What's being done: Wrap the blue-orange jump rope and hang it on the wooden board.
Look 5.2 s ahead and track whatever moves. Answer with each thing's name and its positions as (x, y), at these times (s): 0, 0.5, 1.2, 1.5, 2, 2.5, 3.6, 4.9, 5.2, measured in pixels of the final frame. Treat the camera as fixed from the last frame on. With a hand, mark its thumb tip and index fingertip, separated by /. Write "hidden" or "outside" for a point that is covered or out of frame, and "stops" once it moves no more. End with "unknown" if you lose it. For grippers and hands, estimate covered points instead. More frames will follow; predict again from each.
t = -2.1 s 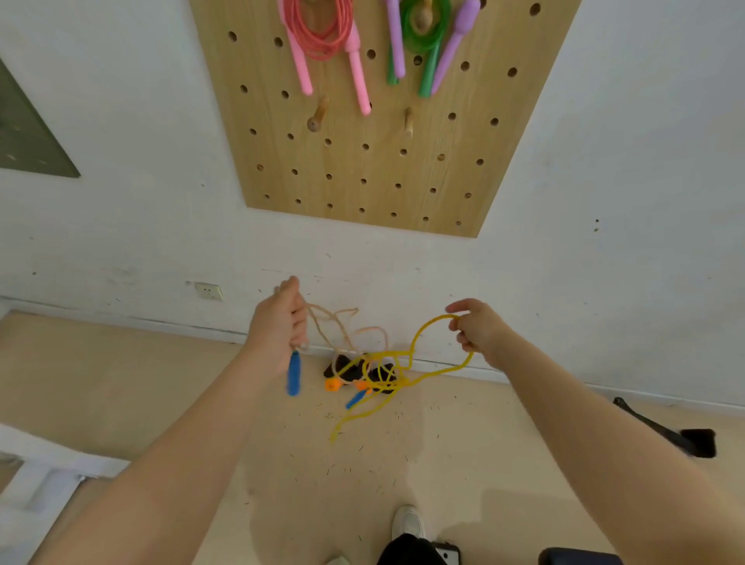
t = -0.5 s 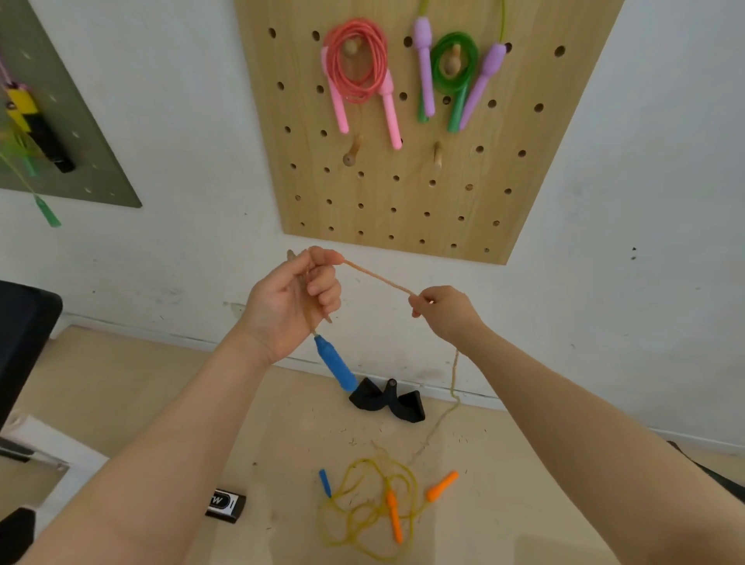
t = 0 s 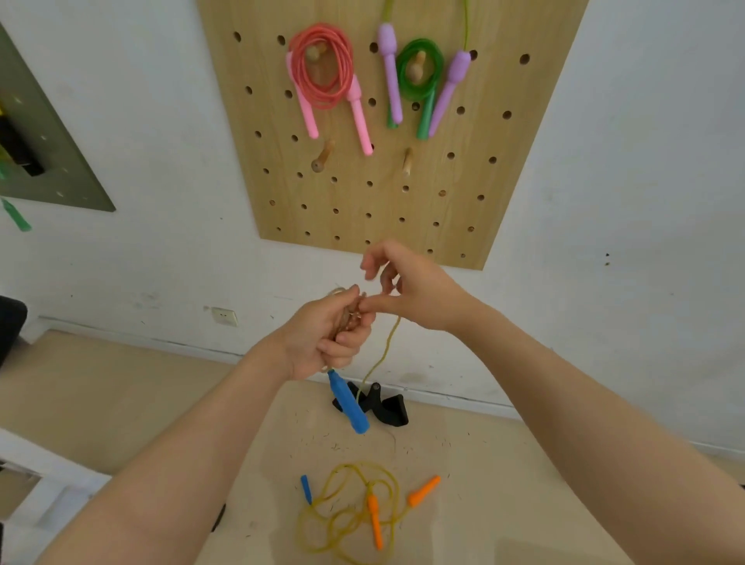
tan jump rope with blue handles: (354, 320) (384, 328) (424, 313) (400, 282) (356, 320) (331, 268) (351, 273) (366, 282) (316, 266)
left hand: (366, 289)/(364, 325) (363, 276)/(376, 300) (410, 251)/(442, 273) (349, 228)/(369, 241) (366, 249)/(378, 267) (332, 234)/(331, 264) (356, 233)/(358, 271) (369, 221)/(394, 274) (311, 213)/(335, 209)
right hand: (359, 302)/(357, 270) (393, 286)/(381, 291) (450, 243)/(456, 268) (440, 287)/(437, 303) (367, 304)/(367, 310) (335, 242)/(348, 236) (370, 270)/(382, 265) (395, 236)/(409, 255) (360, 305)/(362, 311)

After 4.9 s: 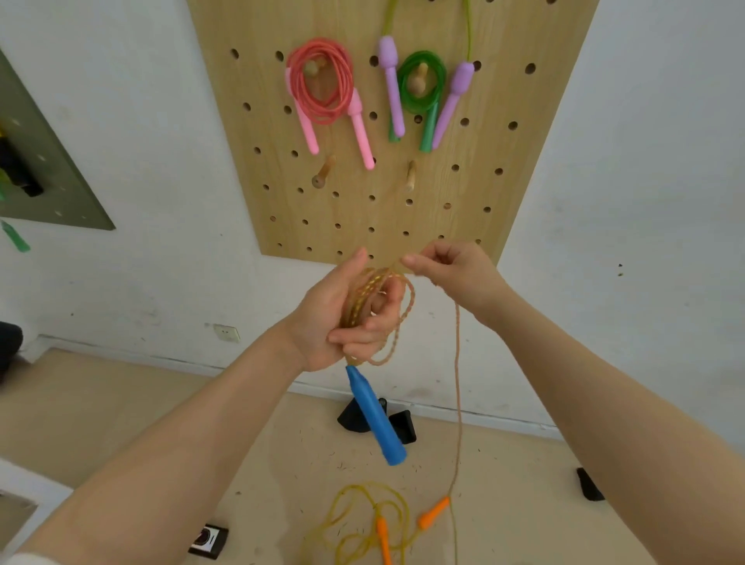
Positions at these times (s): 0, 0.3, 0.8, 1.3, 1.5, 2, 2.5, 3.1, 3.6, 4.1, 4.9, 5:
tan jump rope with blue handles: (372, 309) (318, 289) (306, 286) (292, 261) (325, 285) (345, 279) (331, 306) (287, 273) (285, 295) (324, 311) (386, 294) (380, 290)
left hand: (376, 246)/(404, 303) (313, 235)/(338, 230) (309, 234)/(344, 281) (292, 213)/(301, 218) (338, 253)/(349, 274) (336, 207)/(365, 215) (351, 267)/(364, 290) (264, 221)/(253, 254) (301, 270)/(310, 293) (346, 255)/(328, 293) (379, 268)/(390, 266) (369, 262)/(378, 265)
right hand: (402, 257)/(417, 277) (366, 329)/(368, 334) (333, 245)/(339, 249) (324, 310)/(313, 306) (337, 271)/(341, 280) (381, 303)/(380, 325) (352, 275)/(357, 282) (312, 270)/(312, 288) (301, 340)/(290, 334) (327, 303)/(319, 282) (391, 274)/(393, 289) (390, 283)/(403, 270)

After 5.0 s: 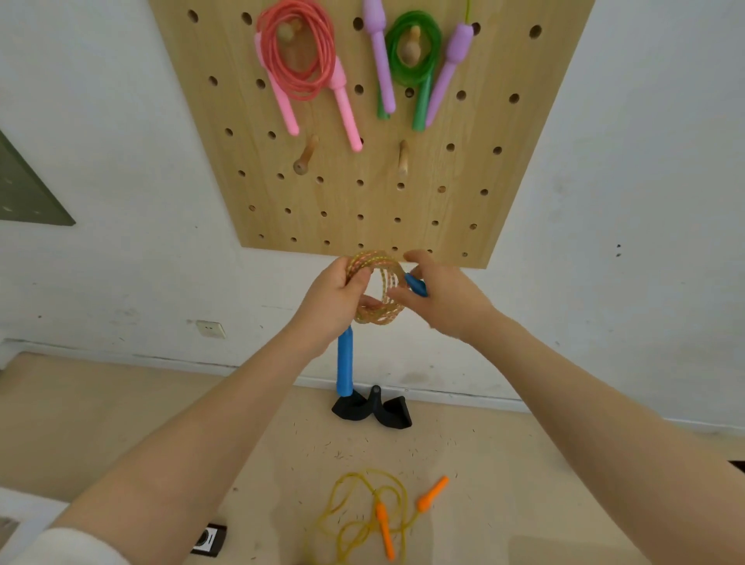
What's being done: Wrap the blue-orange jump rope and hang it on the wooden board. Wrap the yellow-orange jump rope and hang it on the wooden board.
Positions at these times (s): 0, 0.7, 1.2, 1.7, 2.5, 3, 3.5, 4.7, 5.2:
tan jump rope with blue handles: (377, 291) (293, 260) (170, 178) (120, 72) outside outside outside hidden hidden
left hand: (364, 261)/(374, 264) (336, 250)/(348, 257) (259, 194)/(275, 182) (260, 116)/(279, 121) outside outside outside (327, 271)/(330, 252) (334, 439)/(333, 430)
right hand: (389, 284)/(401, 267) (326, 198)/(326, 209) (273, 189)/(263, 190) (258, 119)/(269, 102) outside outside outside (388, 260)/(379, 264) (424, 441)/(418, 447)

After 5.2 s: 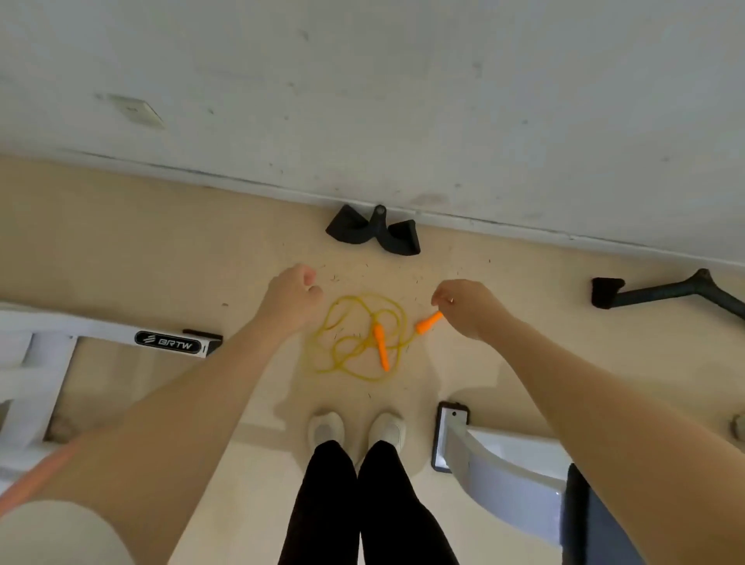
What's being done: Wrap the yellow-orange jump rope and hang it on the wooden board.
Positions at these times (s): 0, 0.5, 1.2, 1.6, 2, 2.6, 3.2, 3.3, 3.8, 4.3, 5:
yellow jump rope with orange handles: (364, 335) (364, 335) (360, 320) (378, 268) (386, 208) (495, 484) hidden hidden hidden hidden hidden
left hand: (314, 286)/(313, 272) (327, 333)/(328, 328) (342, 319)/(347, 315) (376, 266)/(373, 278) (422, 250)/(429, 296) unknown
right hand: (446, 296)/(435, 299) (382, 329)/(381, 324) (364, 323)/(363, 320) (384, 284)/(379, 278) (432, 138)/(429, 125) unknown

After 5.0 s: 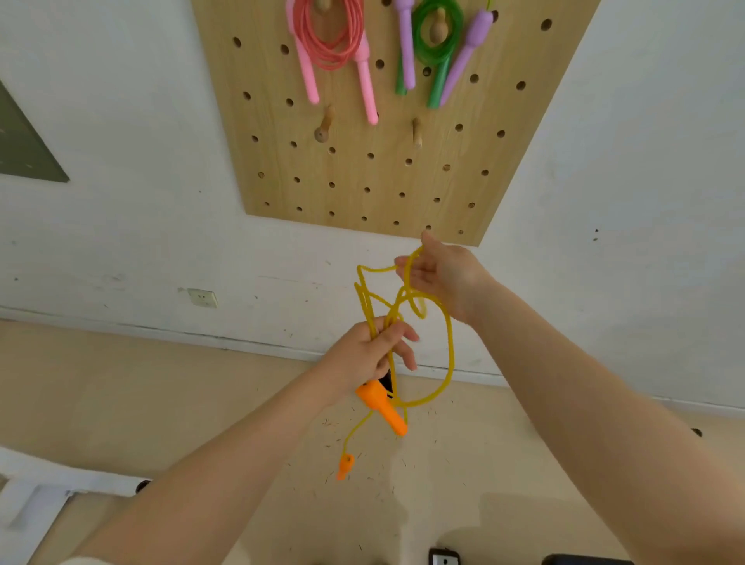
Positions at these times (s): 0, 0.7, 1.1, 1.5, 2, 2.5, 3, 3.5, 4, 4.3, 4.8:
yellow jump rope with orange handles: (393, 326) (372, 326) (368, 364) (396, 370) (371, 342) (363, 337) (385, 353) (379, 329) (423, 354) (389, 341) (371, 321)
left hand: (400, 324)/(414, 342) (336, 307)/(352, 330) (292, 359)/(299, 364) (380, 354)/(390, 375) (356, 274)/(375, 299) (332, 290)/(359, 295) (367, 327)/(373, 326) (308, 312)/(313, 327) (419, 339)/(433, 329) (354, 319)/(348, 338) (312, 283)/(322, 296)
right hand: (420, 235)/(403, 258) (437, 279)/(408, 286) (449, 259)/(448, 268) (432, 216)/(414, 199) (365, 292)/(357, 299) (408, 288)/(402, 297) (431, 274)/(429, 268) (454, 255)/(455, 234) (434, 236)/(430, 221) (467, 249)/(471, 253) (395, 328)/(407, 335)

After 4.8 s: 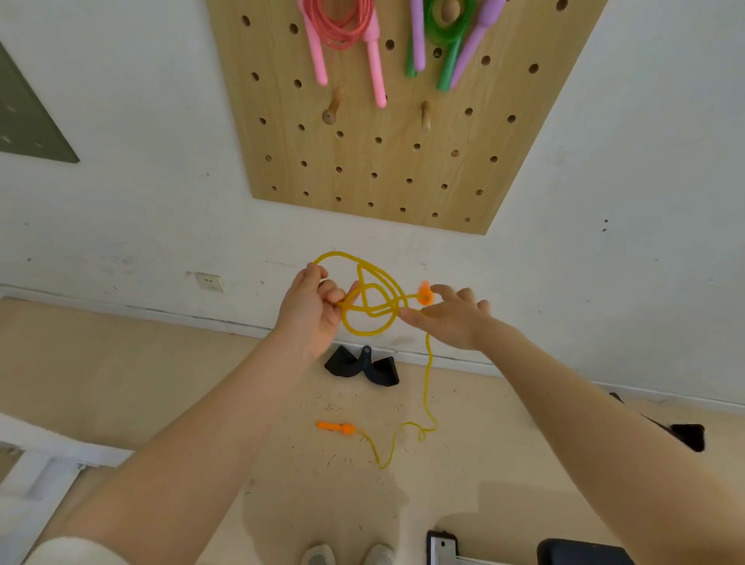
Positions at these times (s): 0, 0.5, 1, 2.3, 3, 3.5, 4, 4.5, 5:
yellow jump rope with orange handles: (375, 303) (372, 304) (389, 326) (398, 356) (398, 321) (407, 333) (342, 341) (357, 371) (390, 359)
left hand: (318, 264)/(327, 276) (322, 276)/(333, 280) (297, 292)/(295, 300) (272, 241)/(278, 252) (417, 330)/(398, 290) (368, 327)/(382, 404) (326, 241)/(344, 239) (345, 299)/(383, 331) (376, 243)/(397, 249)
right hand: (399, 310)/(410, 318) (370, 309)/(388, 282) (420, 316)/(409, 321) (442, 352)/(428, 355) (405, 311)/(390, 282) (433, 266)/(433, 273) (334, 368)/(314, 343) (366, 280)/(357, 285) (385, 305)/(358, 321)

